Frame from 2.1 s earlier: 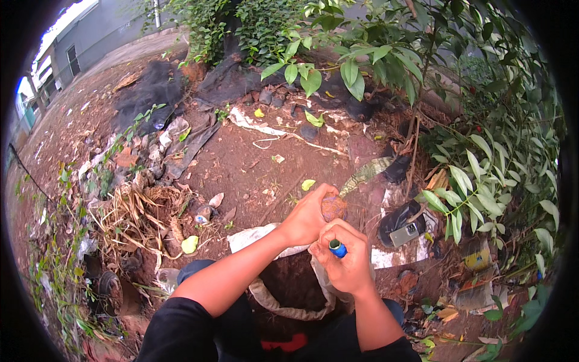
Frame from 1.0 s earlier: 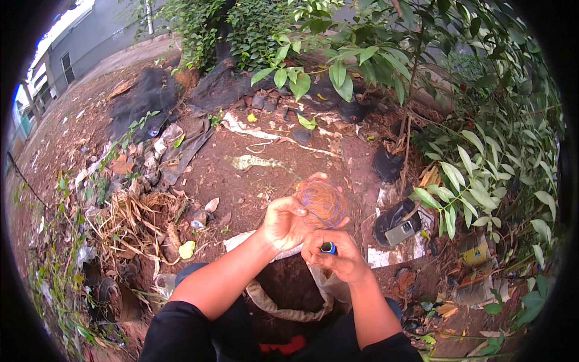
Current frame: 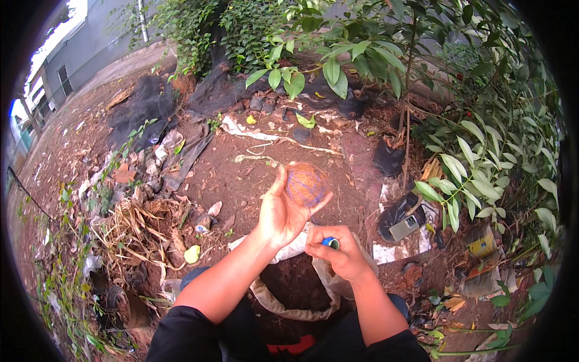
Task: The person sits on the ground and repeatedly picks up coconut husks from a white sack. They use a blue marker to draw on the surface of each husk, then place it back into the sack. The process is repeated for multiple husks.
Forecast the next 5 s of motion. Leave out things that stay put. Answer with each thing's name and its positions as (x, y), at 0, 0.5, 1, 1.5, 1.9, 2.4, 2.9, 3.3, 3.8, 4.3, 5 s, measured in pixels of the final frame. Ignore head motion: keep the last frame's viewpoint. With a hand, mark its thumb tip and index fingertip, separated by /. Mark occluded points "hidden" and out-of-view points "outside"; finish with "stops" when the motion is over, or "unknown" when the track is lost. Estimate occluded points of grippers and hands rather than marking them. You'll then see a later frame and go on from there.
brown coconut fiber ball with plant: (306, 185) (304, 192) (300, 189) (306, 205) (312, 220) (315, 232) (307, 201) (318, 186) (310, 190) (320, 212) (308, 190)
spool of blue thread: (330, 243) (306, 264) (328, 264) (355, 225) (352, 221) (366, 208) (305, 243) (326, 231) (369, 222) (365, 206) (315, 244)
left hand: (279, 168)/(304, 163) (285, 170)/(300, 171) (279, 169)/(303, 170) (294, 172)/(320, 183) (310, 189)/(328, 200) (325, 215)/(328, 215) (296, 177)/(316, 187) (295, 169)/(327, 178) (287, 170)/(325, 180) (318, 210)/(324, 193) (311, 197)/(306, 173)
right hand: (306, 249)/(315, 257) (285, 275)/(302, 270) (307, 279)/(325, 271) (352, 217)/(346, 224) (354, 201)/(338, 220) (351, 199)/(352, 209) (287, 245)/(296, 238) (305, 241)/(313, 234) (378, 221)/(356, 224) (356, 194)/(354, 209) (296, 241)/(306, 245)

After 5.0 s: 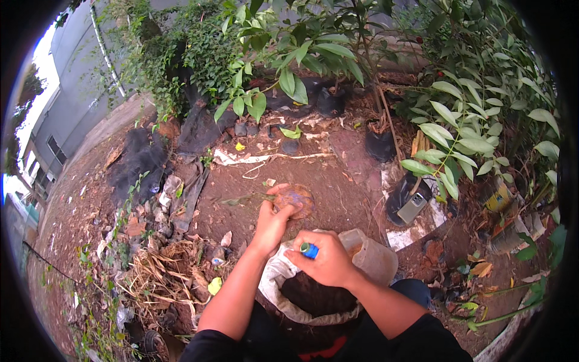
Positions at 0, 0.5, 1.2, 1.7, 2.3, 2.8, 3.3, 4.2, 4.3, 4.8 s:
brown coconut fiber ball with plant: (294, 201) (282, 196) (306, 209) (287, 198) (309, 225) (305, 213) (300, 203) (283, 186) (272, 188) (315, 223)
spool of blue thread: (309, 251) (322, 228) (334, 229) (305, 249) (352, 209) (329, 240) (316, 251) (319, 237) (326, 231) (365, 203)
left hand: (297, 207)/(289, 186) (261, 191)/(294, 186) (305, 219)/(298, 190) (260, 191)/(288, 185) (304, 230)/(311, 208) (313, 226)/(303, 196) (308, 216)/(291, 186) (258, 182)/(283, 177) (247, 183)/(280, 179) (310, 220)/(314, 209)
right hand: (290, 253)/(301, 253) (305, 233)/(309, 237) (310, 230)/(321, 234) (286, 257)/(297, 256) (343, 192)/(340, 214) (312, 236)/(314, 242) (293, 261)/(308, 264) (300, 241)/(305, 244) (313, 225)/(316, 226) (351, 192)/(355, 203)

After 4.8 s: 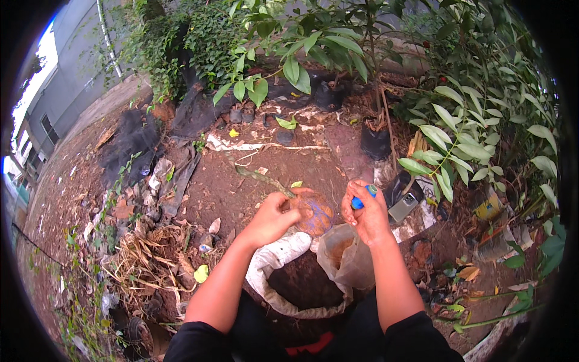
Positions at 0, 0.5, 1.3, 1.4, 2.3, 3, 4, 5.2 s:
brown coconut fiber ball with plant: (311, 214) (304, 196) (308, 184) (307, 183) (288, 190) (296, 216) (313, 199) (302, 205)
spool of blue thread: (363, 197) (339, 214) (318, 231) (311, 233) (330, 217) (361, 198) (298, 246) (317, 223)
left hand: (307, 211)/(310, 199) (309, 211)/(298, 179) (311, 196)/(292, 170) (299, 186)/(292, 175) (258, 174)/(293, 173) (296, 190)/(315, 194) (296, 188)/(308, 185) (312, 205)/(303, 198)
right hand: (350, 185)/(353, 196) (315, 218)/(322, 222) (294, 238)/(302, 232) (291, 239)/(294, 229) (328, 213)/(316, 206) (339, 195)/(347, 197) (286, 248)/(291, 238) (299, 224)/(306, 226)

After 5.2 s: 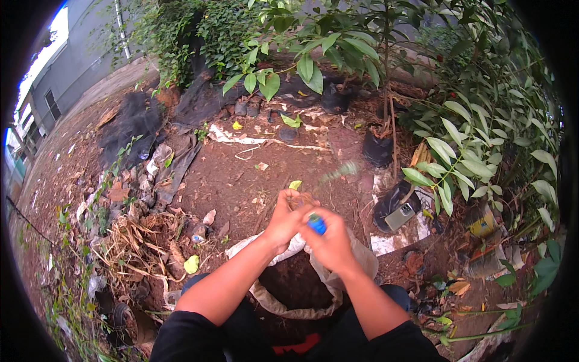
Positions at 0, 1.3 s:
brown coconut fiber ball with plant: (302, 205) (307, 220)
spool of blue thread: (317, 224) (336, 212)
left hand: (313, 205)/(304, 198) (313, 210)/(314, 205)
right hand: (298, 224)/(306, 226) (318, 209)/(319, 211)

